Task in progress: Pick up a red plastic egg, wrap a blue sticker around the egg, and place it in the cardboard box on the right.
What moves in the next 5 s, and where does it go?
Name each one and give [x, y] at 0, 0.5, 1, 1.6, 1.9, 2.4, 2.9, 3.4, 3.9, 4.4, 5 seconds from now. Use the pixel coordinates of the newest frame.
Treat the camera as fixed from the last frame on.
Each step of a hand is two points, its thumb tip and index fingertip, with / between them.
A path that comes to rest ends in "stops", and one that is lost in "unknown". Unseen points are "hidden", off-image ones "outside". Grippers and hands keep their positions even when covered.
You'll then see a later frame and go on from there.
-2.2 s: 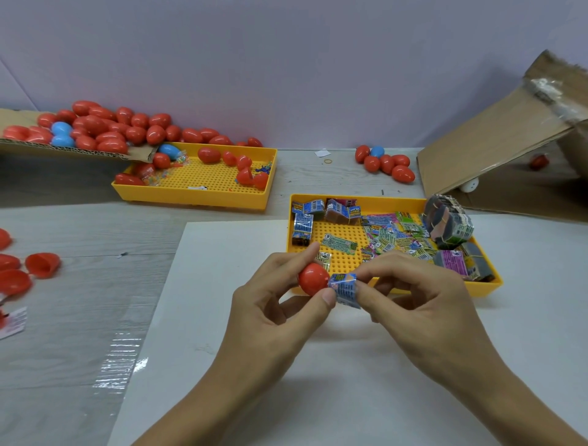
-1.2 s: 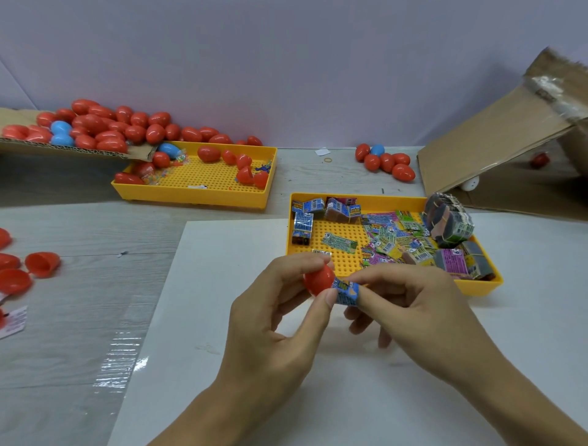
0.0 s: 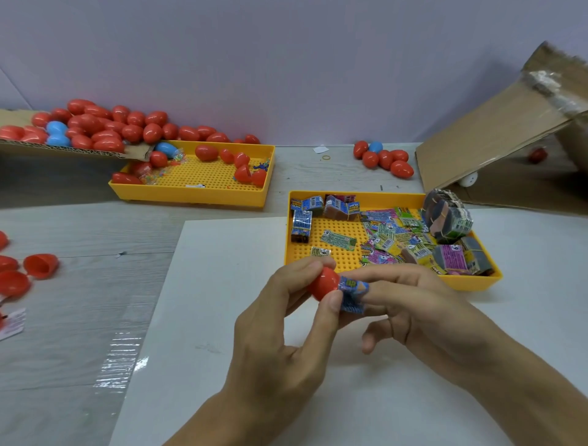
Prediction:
red plastic egg: [323, 283] [313, 276] [316, 281] [315, 283] [323, 285] [337, 295] [344, 294] [348, 299] [344, 296] [330, 277] outside
blue sticker sleeve: [353, 294] [341, 287] [347, 285] [343, 284] [348, 286] [357, 304] [361, 301] [360, 302] [342, 296] [339, 276] outside
left hand: [335, 296]/[323, 257] [324, 290]/[311, 251] [336, 290]/[322, 258] [333, 292]/[325, 258] [336, 295]/[326, 256] [344, 302]/[334, 262] [352, 307]/[337, 263] [350, 305]/[345, 268] [324, 275]/[339, 289] [337, 294]/[317, 237] [335, 299]/[327, 279]
right hand: [354, 292]/[324, 287] [346, 293]/[350, 299] [347, 294]/[346, 298] [340, 285]/[342, 285] [343, 270]/[345, 293] [345, 285]/[319, 287] [353, 279]/[320, 285] [352, 278]/[326, 285] [324, 317]/[344, 246] [340, 284]/[335, 263] outside

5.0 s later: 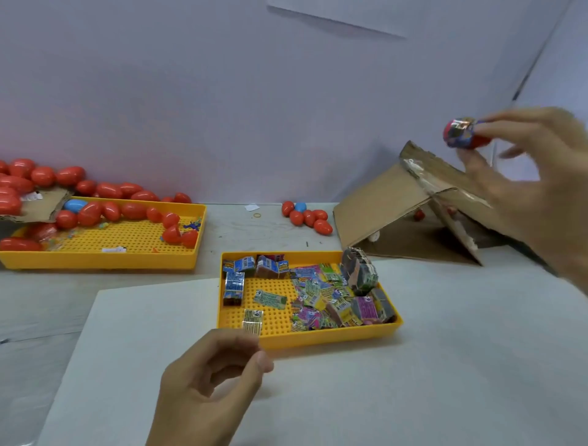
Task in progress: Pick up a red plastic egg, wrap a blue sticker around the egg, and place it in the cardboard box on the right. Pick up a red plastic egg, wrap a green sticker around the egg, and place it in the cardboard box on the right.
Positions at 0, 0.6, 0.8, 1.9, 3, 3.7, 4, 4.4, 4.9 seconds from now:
red plastic egg: [297, 218] [297, 218] [297, 218] [295, 220] [248, 342] [265, 333] [263, 334] [259, 326] [240, 335]
left hand: [269, 366]/[261, 346] [259, 343]/[253, 347] [259, 334]/[254, 340] [254, 340]/[254, 343] [253, 336]/[259, 318] [251, 338]/[261, 320] [257, 334]/[261, 320] [257, 336]/[252, 308] [240, 339]/[235, 328]
right hand: [468, 146]/[477, 129] [295, 280]/[282, 283] [258, 271]/[248, 265] [292, 222]/[289, 212] [258, 335]/[246, 386] [273, 353]/[264, 317] [272, 356]/[265, 330] [286, 332]/[290, 329] [250, 347]/[255, 316]

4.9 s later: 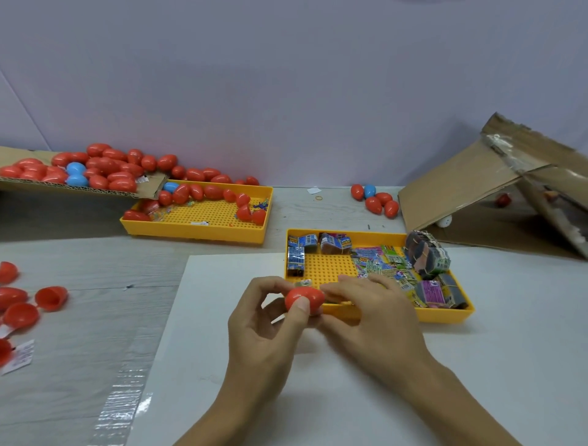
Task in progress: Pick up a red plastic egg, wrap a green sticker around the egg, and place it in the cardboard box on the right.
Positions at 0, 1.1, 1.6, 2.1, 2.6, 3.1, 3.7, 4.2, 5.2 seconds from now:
red plastic egg: [304, 299] [295, 302] [301, 305] [303, 306] [305, 308] [305, 309] [307, 311] [310, 307] [312, 308]
green sticker sleeve: hidden [331, 304] [341, 309] [341, 311] [337, 311] [338, 318] [338, 312] stops
left hand: [304, 301]/[300, 292] [321, 301]/[324, 298] [325, 309]/[330, 300] [328, 310]/[331, 310] [328, 309]/[326, 324] [320, 309]/[323, 323] [321, 314]/[323, 290] [319, 313]/[322, 286] [329, 316]/[322, 274]
right hand: [311, 314]/[316, 288] [340, 312]/[335, 291] [337, 303]/[330, 284] [340, 307]/[337, 327] [334, 308]/[327, 300] [342, 313]/[329, 291] [340, 310]/[334, 298] [336, 307]/[333, 298] [340, 307]/[328, 290]

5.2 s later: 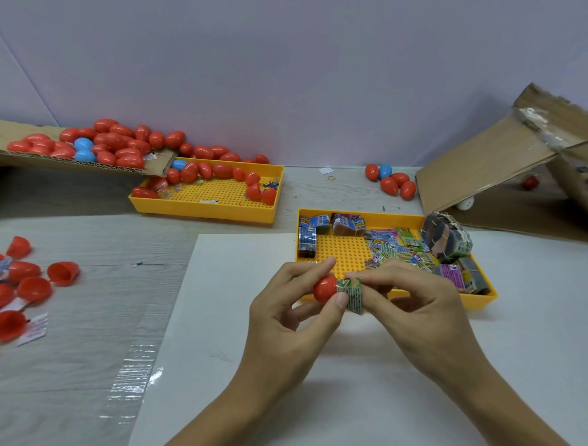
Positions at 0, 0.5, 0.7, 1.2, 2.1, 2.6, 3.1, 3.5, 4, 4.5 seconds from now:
red plastic egg: [325, 289] [324, 289] [327, 291] [331, 291] [354, 301] [353, 302] [348, 291] [347, 289] [345, 287] [380, 252]
green sticker sleeve: [350, 295] [351, 297] [353, 299] [355, 298] [370, 304] [364, 306] [356, 292] [354, 290] [346, 286] [384, 252]
left hand: [343, 298]/[336, 255] [338, 295]/[334, 261] [338, 294]/[334, 262] [340, 300]/[333, 262] [368, 319]/[346, 261] [361, 316]/[347, 263] [345, 308]/[340, 266] [344, 307]/[341, 268] [340, 307]/[337, 270] [332, 296]/[334, 286]
right hand: [356, 289]/[343, 271] [360, 290]/[350, 283] [355, 292]/[345, 288] [373, 277]/[333, 281] [359, 284]/[337, 288] [355, 282]/[340, 292] [360, 269]/[344, 292] [361, 284]/[344, 286] [349, 305]/[349, 279] [396, 258]/[391, 240]

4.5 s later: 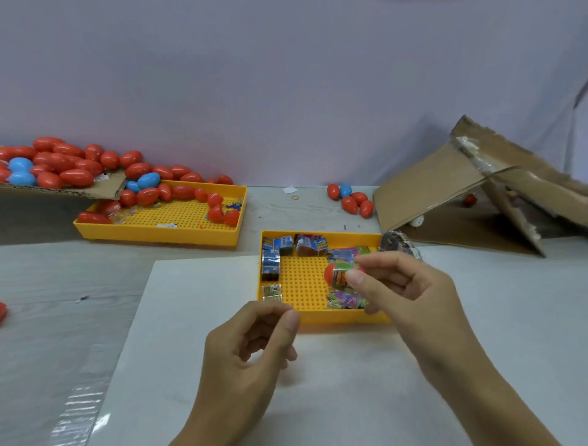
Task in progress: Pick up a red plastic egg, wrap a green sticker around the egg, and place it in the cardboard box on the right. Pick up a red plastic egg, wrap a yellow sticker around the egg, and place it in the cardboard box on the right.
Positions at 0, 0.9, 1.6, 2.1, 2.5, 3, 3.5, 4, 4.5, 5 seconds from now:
red plastic egg: [183, 192] [183, 192] [185, 192] [238, 187] [299, 299] [302, 313] [296, 298] [295, 301] [295, 305] [240, 278]
left hand: [295, 322]/[297, 311] [299, 308]/[299, 313] [180, 193]/[184, 188] [246, 200]/[241, 172] [312, 318]/[296, 288] [312, 329]/[302, 297] [269, 295]/[291, 285] [293, 309]/[288, 282] [299, 319]/[290, 290] [253, 280]/[238, 265]
right hand: [354, 281]/[350, 262] [288, 301]/[302, 342] [274, 311]/[274, 345] [276, 297]/[281, 333] [347, 276]/[322, 302] [313, 288]/[317, 317] [300, 307]/[303, 292] [323, 312]/[314, 300] [311, 306]/[303, 291] [291, 308]/[296, 282]

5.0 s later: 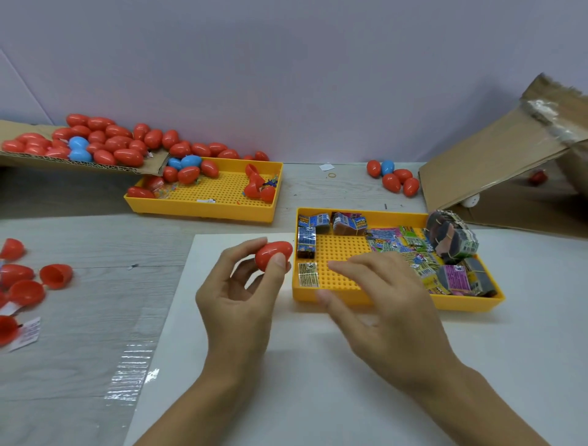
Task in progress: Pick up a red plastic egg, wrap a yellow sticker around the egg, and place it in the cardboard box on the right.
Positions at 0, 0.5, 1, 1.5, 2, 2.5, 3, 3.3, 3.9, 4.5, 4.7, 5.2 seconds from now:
red plastic egg: [274, 255] [282, 265] [304, 305] [300, 301] [297, 302] [300, 308] [304, 313] [305, 316] [306, 305] [319, 289] stops
yellow sticker sleeve: [309, 274] [324, 277] [344, 280] [341, 271] [339, 274] [346, 274] [347, 289] [344, 291] [350, 293] [342, 283] [339, 285] [339, 279]
left hand: [287, 257]/[272, 241] [285, 266]/[280, 251] [326, 286]/[334, 297] [331, 281]/[331, 293] [327, 283]/[325, 298] [344, 291]/[341, 287] [340, 296]/[344, 303] [350, 300]/[343, 309] [341, 301]/[340, 286] [340, 300]/[331, 268] [340, 296]/[335, 269] [333, 290]/[335, 254]
right hand: [326, 287]/[331, 262] [312, 297]/[319, 295] [347, 287]/[342, 281] [355, 292]/[347, 247] [364, 282]/[347, 281] [335, 296]/[344, 293] [353, 293]/[359, 230] [359, 298]/[338, 280] [350, 308]/[361, 313] [355, 291]/[344, 282] [352, 296]/[345, 282] [353, 290]/[343, 282]

